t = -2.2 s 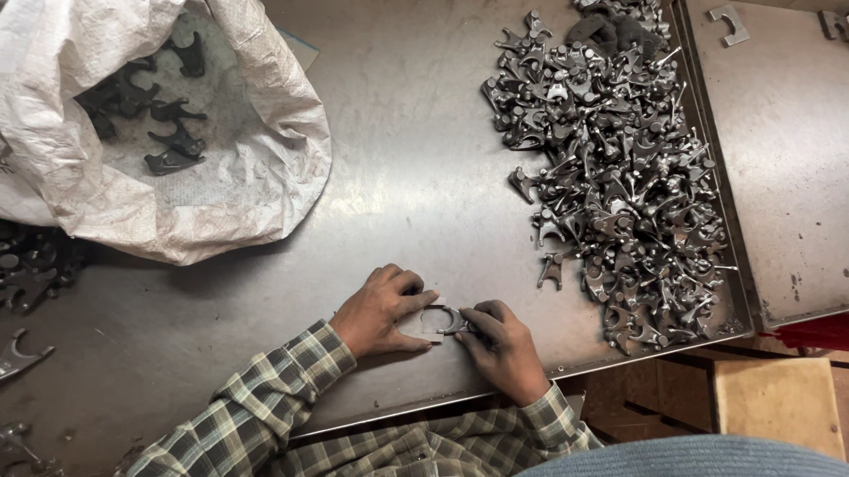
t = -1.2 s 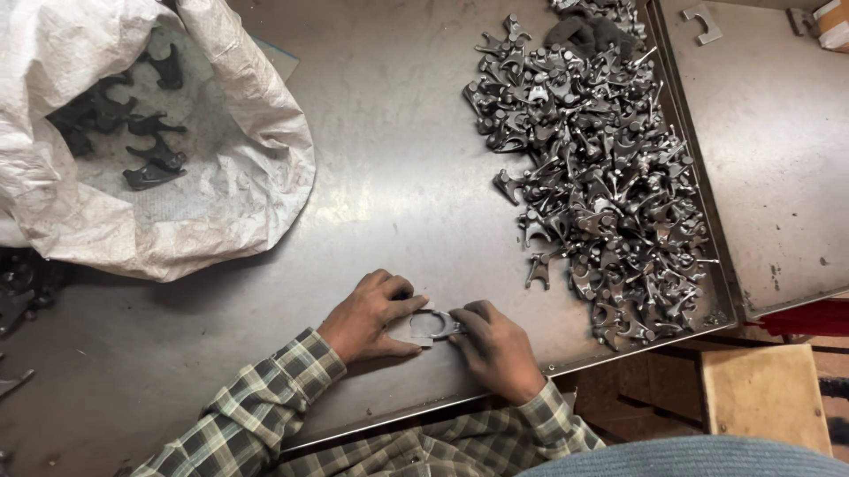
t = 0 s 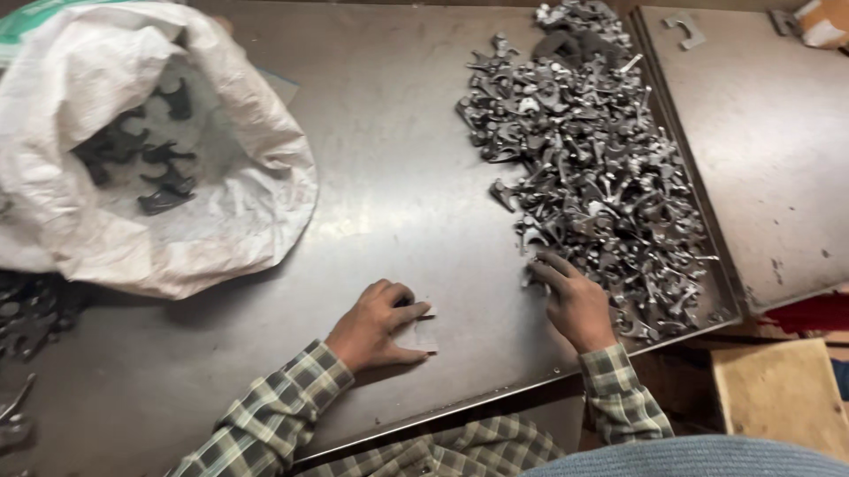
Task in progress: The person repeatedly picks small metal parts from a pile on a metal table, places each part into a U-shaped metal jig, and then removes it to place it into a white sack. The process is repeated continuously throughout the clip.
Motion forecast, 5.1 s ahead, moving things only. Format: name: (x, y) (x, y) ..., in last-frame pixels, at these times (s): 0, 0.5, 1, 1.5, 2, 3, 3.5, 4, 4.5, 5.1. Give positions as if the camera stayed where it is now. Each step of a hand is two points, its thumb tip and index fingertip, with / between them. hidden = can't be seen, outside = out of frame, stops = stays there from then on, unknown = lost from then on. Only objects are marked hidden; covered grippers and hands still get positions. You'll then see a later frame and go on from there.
metal shift fork: (536, 270) (472, 334) (447, 331) (437, 333) (539, 322) hidden hidden hidden hidden hidden
right hand: (551, 287)/(533, 265) (476, 347)/(478, 320) (456, 344)/(457, 317) (443, 347)/(443, 318) (553, 300)/(542, 289) (418, 234)/(406, 206) (509, 203)/(525, 180) (492, 187)/(551, 160) (469, 273)/(477, 238) (644, 240)/(654, 220)

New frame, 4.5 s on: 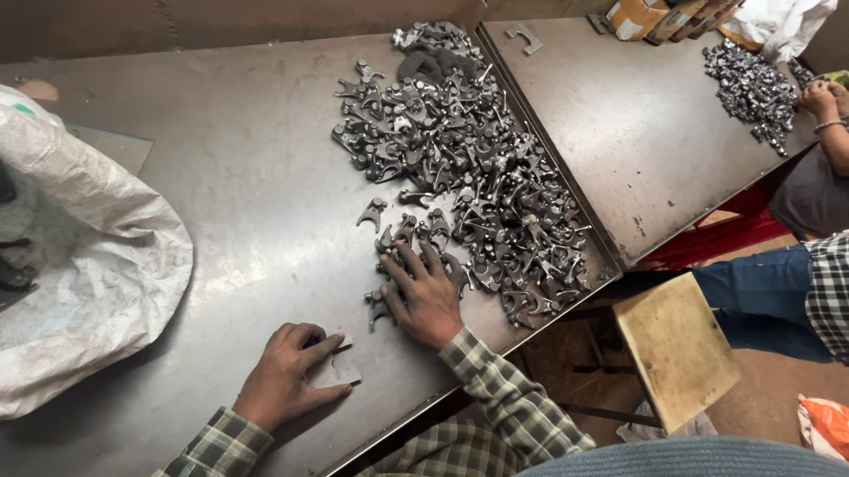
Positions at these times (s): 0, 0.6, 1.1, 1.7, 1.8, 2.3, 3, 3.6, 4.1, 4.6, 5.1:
metal shift fork: hidden (538, 221) (401, 359) (379, 358) (370, 358) (359, 359) hidden hidden hidden hidden hidden
metal shift fork: (378, 309) (377, 315) (377, 315) (377, 315) (377, 315) (377, 315) (377, 315) (394, 352) (368, 359) (462, 330) hidden
metal shift fork: hidden (433, 303) (433, 303) (433, 303) (433, 303) (433, 303) (433, 303) (433, 303) (433, 303) (433, 303) (414, 350)
right hand: (378, 291)/(379, 255) (529, 223)/(533, 204) (411, 368)/(410, 343) (390, 368)/(389, 343) (383, 367)/(382, 342) (371, 366)/(368, 345) (329, 289)/(311, 260) (408, 354)/(399, 334) (380, 367)/(373, 344) (434, 324)/(442, 310) (417, 358)/(417, 332)

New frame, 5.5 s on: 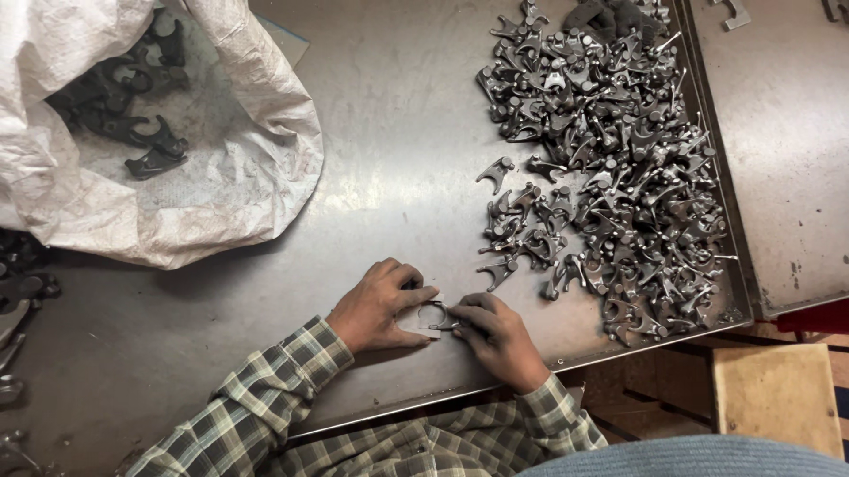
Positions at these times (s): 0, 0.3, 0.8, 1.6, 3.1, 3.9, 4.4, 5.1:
metal shift fork: (448, 318) (490, 319) hidden hidden hidden hidden hidden hidden
metal shift fork: (499, 272) (499, 272) (489, 291) (500, 320) hidden hidden hidden hidden
metal shift fork: (556, 278) (556, 278) (556, 278) (556, 278) (458, 321) (435, 240) hidden hidden
left hand: (423, 344)/(433, 294) (425, 343)/(434, 293) (426, 337)/(434, 290) (425, 342)/(433, 292) (424, 342)/(433, 292) (430, 337)/(439, 288) (430, 329)/(437, 282) (428, 325)/(437, 274)
right hand: (459, 330)/(453, 307) (489, 337)/(488, 299) (502, 303)/(497, 273) (494, 336)/(496, 307) (468, 332)/(461, 306) (427, 266)/(421, 214) unknown

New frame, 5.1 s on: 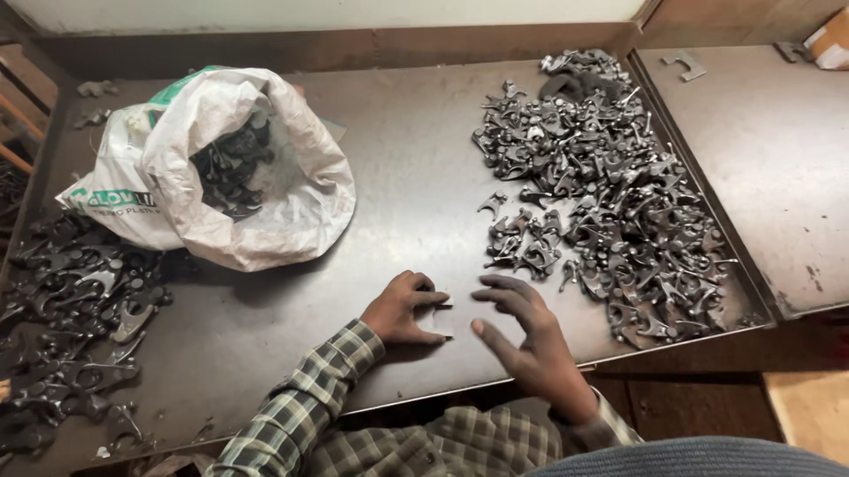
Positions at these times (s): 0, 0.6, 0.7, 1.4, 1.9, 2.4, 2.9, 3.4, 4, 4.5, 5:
metal shift fork: hidden hidden hidden (497, 329) (483, 341) (474, 337) (533, 331) hidden hidden hidden hidden
metal shift fork: hidden hidden hidden (500, 305) (500, 305) (500, 305) (500, 305) (473, 328) (475, 329) (503, 304) hidden
metal shift fork: hidden hidden hidden (480, 282) (480, 282) (480, 282) (480, 282) (480, 282) (480, 282) (485, 290) (466, 325)
left hand: (446, 341)/(451, 296) (445, 343)/(450, 299) (443, 344)/(449, 300) (441, 358)/(447, 314) (440, 361)/(444, 310) (443, 364)/(446, 317) (444, 362)/(450, 317) (447, 364)/(451, 317) stops
right hand: (472, 327)/(472, 297) (445, 202)/(478, 173) (435, 209)/(464, 179) (514, 336)/(507, 319) (490, 357)/(493, 344) (482, 350)/(485, 326) (517, 334)/(516, 312) (487, 349)/(490, 327) (488, 346)/(491, 323) (492, 308)/(502, 288) (482, 342)/(484, 323)

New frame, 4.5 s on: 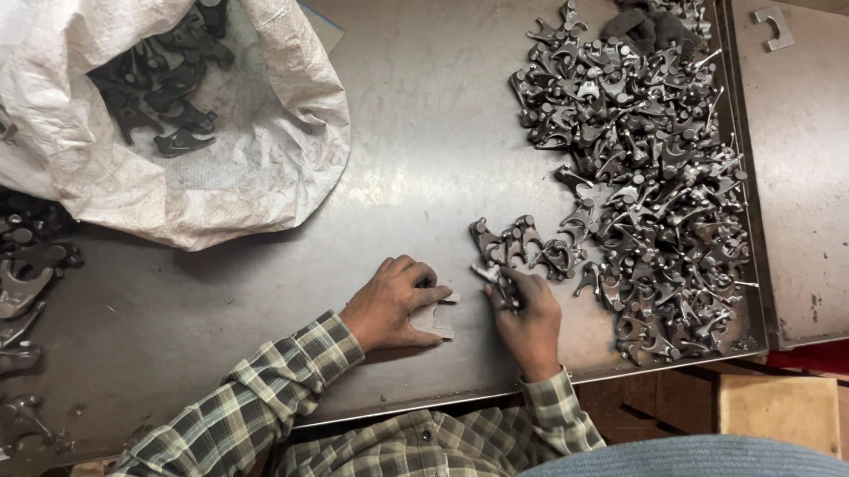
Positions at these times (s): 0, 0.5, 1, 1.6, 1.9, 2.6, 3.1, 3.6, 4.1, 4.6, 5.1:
metal shift fork: (490, 276) (464, 318) (498, 311) hidden hidden hidden hidden hidden hidden hidden hidden
metal shift fork: (499, 254) (499, 254) (499, 254) (489, 268) (488, 305) (457, 317) hidden hidden hidden hidden hidden
metal shift fork: hidden hidden hidden hidden hidden (561, 262) (574, 270) (525, 288) (504, 308) (470, 320) (497, 324)
right hand: (490, 290)/(506, 270) (475, 330)/(481, 310) (499, 307)/(498, 280) (482, 260)/(493, 244) (487, 320)/(493, 301) (469, 334)/(472, 311) (566, 271)/(584, 259) (525, 291)/(554, 283) (499, 322)/(514, 303) (477, 331)/(484, 308) (499, 338)/(500, 308)

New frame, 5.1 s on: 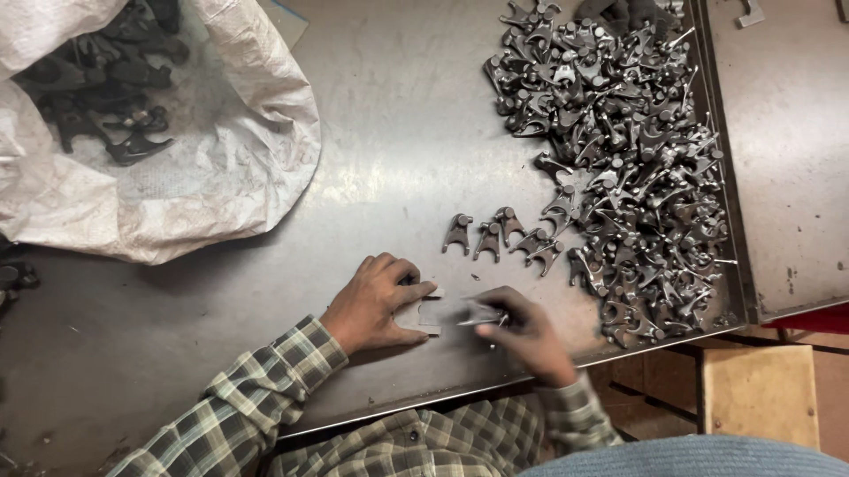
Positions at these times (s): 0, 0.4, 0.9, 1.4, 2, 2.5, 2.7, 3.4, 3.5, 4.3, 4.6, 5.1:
metal shift fork: (456, 233) (456, 233) (456, 233) (456, 233) (456, 233) (456, 233) (456, 233) (456, 233) (456, 233) (459, 304) (489, 297) hidden
metal shift fork: (488, 238) (488, 238) (488, 238) (488, 238) (488, 238) (488, 238) (488, 238) (488, 238) (488, 238) (488, 238) (488, 238) (487, 297)
metal shift fork: (529, 242) (529, 242) (474, 315) (500, 310) hidden hidden hidden hidden hidden hidden hidden hidden
metal shift fork: (544, 256) (544, 256) (544, 256) (544, 256) (520, 271) (438, 315) (442, 316) hidden hidden hidden hidden hidden
right hand: (484, 329)/(483, 299) (557, 266)/(556, 245) (478, 325)/(486, 302) (493, 322)/(492, 292) (528, 277)/(529, 253) (457, 323)/(464, 298) (463, 323)/(470, 300) (444, 198)/(414, 169) (465, 212)/(436, 187) (464, 316)/(467, 291) (485, 299)/(485, 279) (494, 302)/(503, 286)

